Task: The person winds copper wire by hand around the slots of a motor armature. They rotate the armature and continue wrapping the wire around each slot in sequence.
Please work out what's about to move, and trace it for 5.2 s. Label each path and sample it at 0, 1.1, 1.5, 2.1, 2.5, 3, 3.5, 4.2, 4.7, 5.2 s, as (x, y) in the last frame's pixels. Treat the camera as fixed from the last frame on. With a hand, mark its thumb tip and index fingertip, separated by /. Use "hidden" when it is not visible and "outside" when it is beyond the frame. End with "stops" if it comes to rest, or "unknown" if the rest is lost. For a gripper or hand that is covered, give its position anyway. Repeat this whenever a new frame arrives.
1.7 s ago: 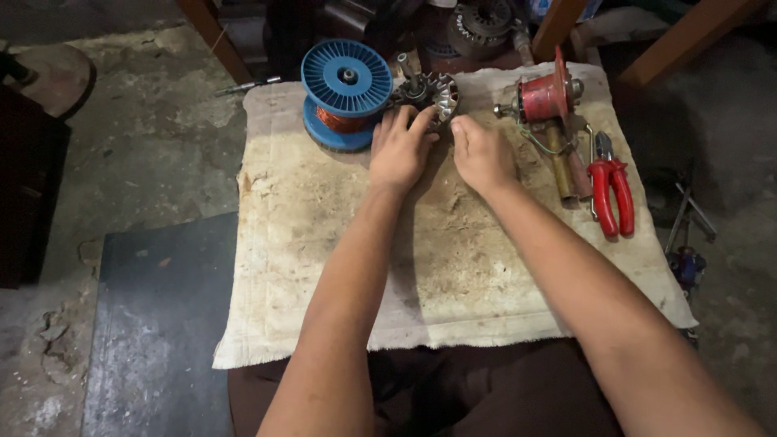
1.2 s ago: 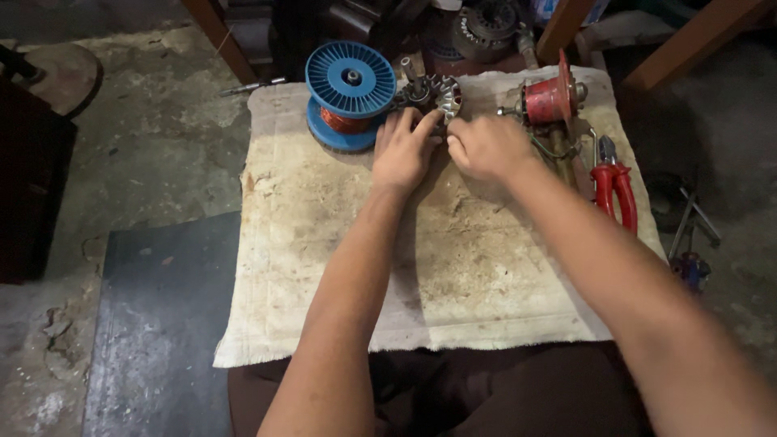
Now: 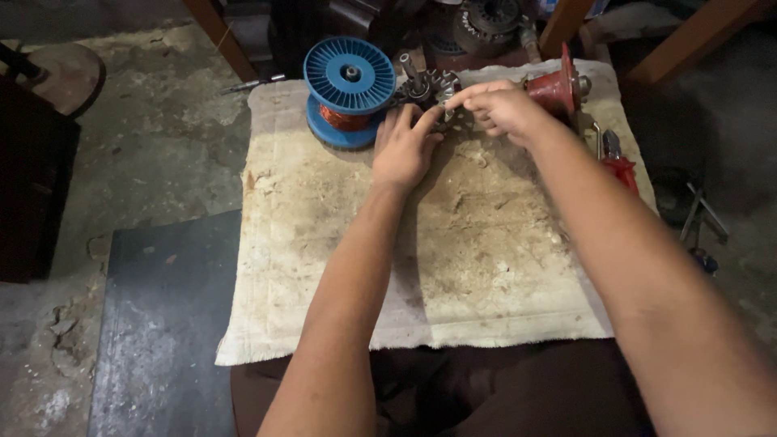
left hand: (439, 140)/(440, 109) (441, 143)/(450, 108) (441, 145)/(454, 109) (442, 145)/(455, 107) (440, 150)/(452, 118) (432, 144)/(443, 117) (431, 151)/(443, 128) stops
right hand: (468, 104)/(451, 107) (475, 108)/(471, 100) (464, 131)/(462, 124) (466, 132)/(466, 133) (467, 120)/(464, 110) (454, 124)/(457, 122) (453, 125)/(455, 123) (455, 126)/(456, 126) (460, 127)/(461, 122) (482, 109)/(484, 106)

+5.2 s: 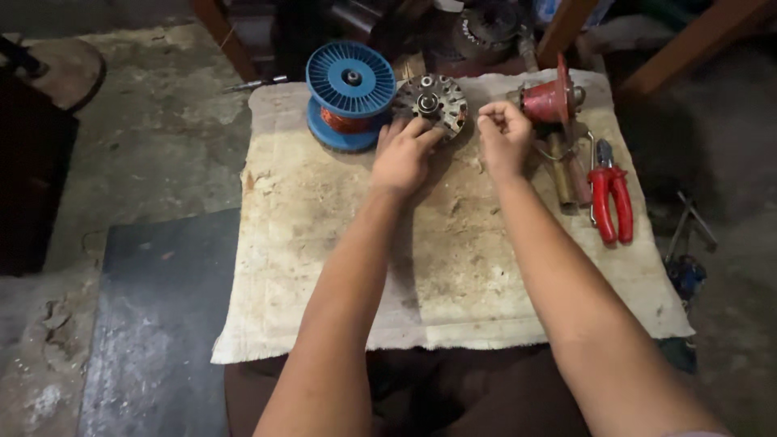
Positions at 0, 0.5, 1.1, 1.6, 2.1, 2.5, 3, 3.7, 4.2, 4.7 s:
left hand: (437, 154)/(446, 134) (427, 153)/(443, 130) (428, 152)/(444, 127) (431, 154)/(453, 121) (432, 149)/(448, 117) stops
right hand: (480, 114)/(482, 112) (456, 126)/(458, 119) (454, 124)/(458, 122) (460, 126)/(470, 96) (458, 132)/(460, 123) (456, 134)/(460, 134) (461, 126)/(462, 121) (453, 147)/(457, 146) (458, 142)/(451, 136) (470, 133)/(461, 133)

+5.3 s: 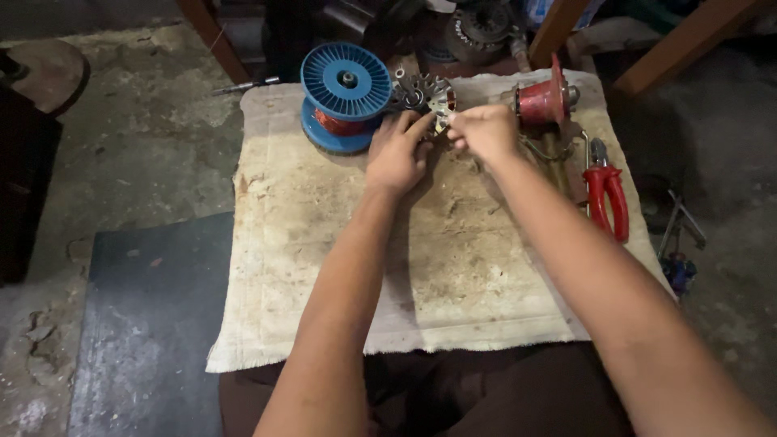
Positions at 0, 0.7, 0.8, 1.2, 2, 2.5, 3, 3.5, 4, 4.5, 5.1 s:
right hand: (453, 117)/(454, 122) (453, 154)/(455, 148) (452, 145)/(453, 142) (485, 153)/(487, 143) (450, 135)/(453, 134) (450, 107)/(445, 112) (449, 109)/(455, 104) (461, 111)/(464, 108) (459, 127)/(457, 119) (451, 146)/(444, 140) (463, 140)/(462, 136)

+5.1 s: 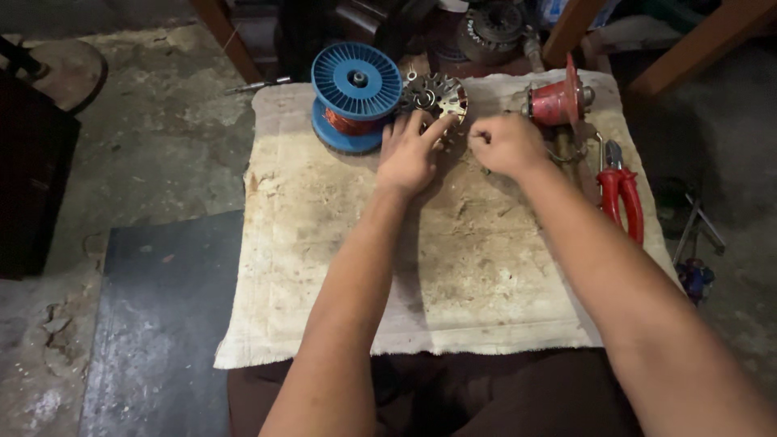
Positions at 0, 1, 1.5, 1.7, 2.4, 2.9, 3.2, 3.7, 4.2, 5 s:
left hand: (437, 151)/(454, 115) (431, 151)/(450, 117) (431, 151)/(447, 116) (432, 147)/(445, 115) (429, 148)/(441, 114) (424, 151)/(444, 122) (420, 157)/(441, 115) (422, 154)/(439, 113) (422, 156)/(440, 118) (429, 156)/(437, 119)
right hand: (474, 140)/(473, 137) (464, 124)/(460, 117) (463, 123)/(462, 115) (462, 121)/(472, 103) (460, 133)/(456, 130) (469, 125)/(460, 125) (477, 127)/(465, 131) (469, 133)/(479, 91) (471, 123)/(461, 125) (451, 130)/(475, 94)

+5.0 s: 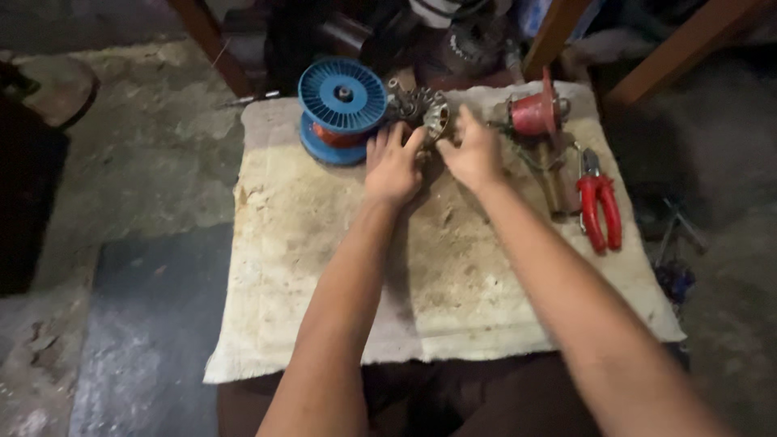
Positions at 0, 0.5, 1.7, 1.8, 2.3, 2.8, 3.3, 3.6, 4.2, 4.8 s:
left hand: (418, 166)/(425, 129) (416, 172)/(425, 139) (416, 154)/(421, 129) (416, 154)/(422, 128) (422, 161)/(431, 138) (421, 159)/(428, 133) (423, 163)/(433, 139) (427, 162)/(438, 141) (430, 161)/(436, 134) (424, 160)/(434, 131)
right hand: (439, 140)/(462, 105) (460, 135)/(455, 138) (449, 130)/(459, 106) (450, 137)/(454, 131) (455, 145)/(445, 148) (449, 141)/(450, 133) (447, 143)/(447, 139) (451, 136)/(455, 130) (456, 128)/(465, 126) (458, 126)/(465, 127)

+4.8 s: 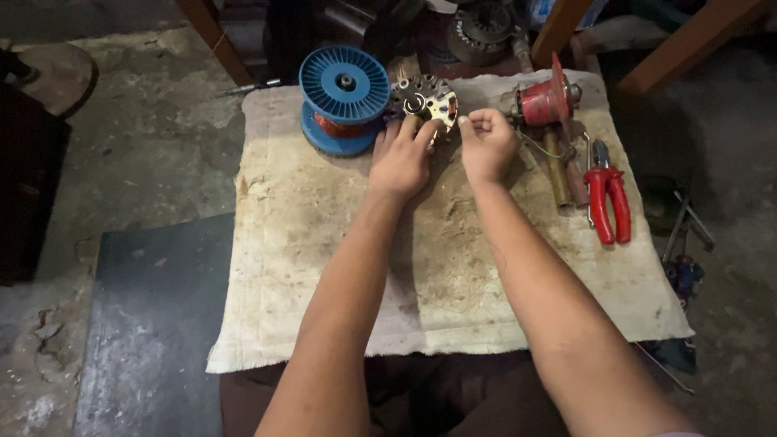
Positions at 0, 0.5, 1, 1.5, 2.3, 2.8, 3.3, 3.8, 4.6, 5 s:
right hand: (463, 116)/(470, 117) (453, 135)/(454, 127) (443, 151)/(438, 147) (457, 142)/(450, 136) (452, 146)/(448, 142) (448, 140)/(451, 131) (450, 150)/(443, 145) (457, 140)/(449, 132) (452, 138)/(454, 137) (452, 129)/(454, 128)

